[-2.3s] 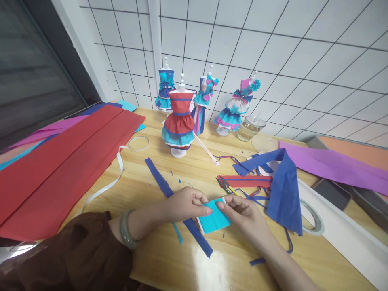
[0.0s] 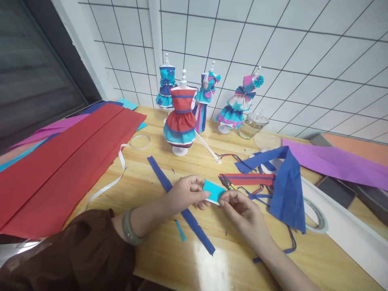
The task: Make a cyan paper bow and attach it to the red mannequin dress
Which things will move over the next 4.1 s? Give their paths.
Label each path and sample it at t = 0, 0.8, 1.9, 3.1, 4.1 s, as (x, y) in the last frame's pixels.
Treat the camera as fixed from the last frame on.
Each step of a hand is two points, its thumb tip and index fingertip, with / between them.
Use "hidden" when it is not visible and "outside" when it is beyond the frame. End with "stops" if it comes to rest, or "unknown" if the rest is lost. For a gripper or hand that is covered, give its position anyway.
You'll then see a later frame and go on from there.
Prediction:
cyan and white paper piece: (214, 193) (214, 193) (217, 191) (214, 207) (214, 208)
left hand: (215, 194)/(208, 187) (212, 192)/(202, 182) (211, 195)/(215, 195) (213, 196)/(214, 192) (213, 199)/(212, 197)

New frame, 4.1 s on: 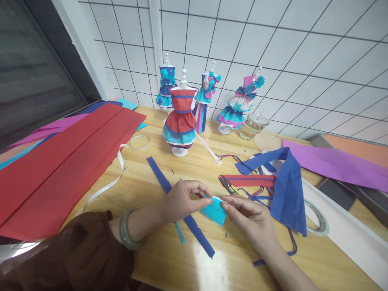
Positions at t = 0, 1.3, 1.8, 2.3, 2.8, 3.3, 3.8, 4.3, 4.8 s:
right hand: (224, 205)/(220, 200) (223, 204)/(219, 207) (224, 205)/(220, 209) (221, 207)/(215, 200) (221, 206)/(217, 207) (223, 208)/(218, 203) (227, 208)/(219, 205) (223, 208)/(220, 208) (225, 206)/(222, 198)

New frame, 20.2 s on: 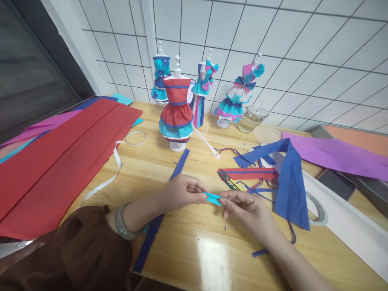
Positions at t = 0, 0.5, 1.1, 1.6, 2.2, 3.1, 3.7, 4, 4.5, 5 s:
right hand: (220, 200)/(215, 198) (223, 198)/(215, 195) (225, 200)/(219, 193) (220, 201)/(217, 196) (220, 201)/(217, 195) (220, 197)/(216, 196) (219, 197)/(213, 195) (221, 196)/(215, 194) (217, 199)/(213, 192) (217, 199)/(215, 190)

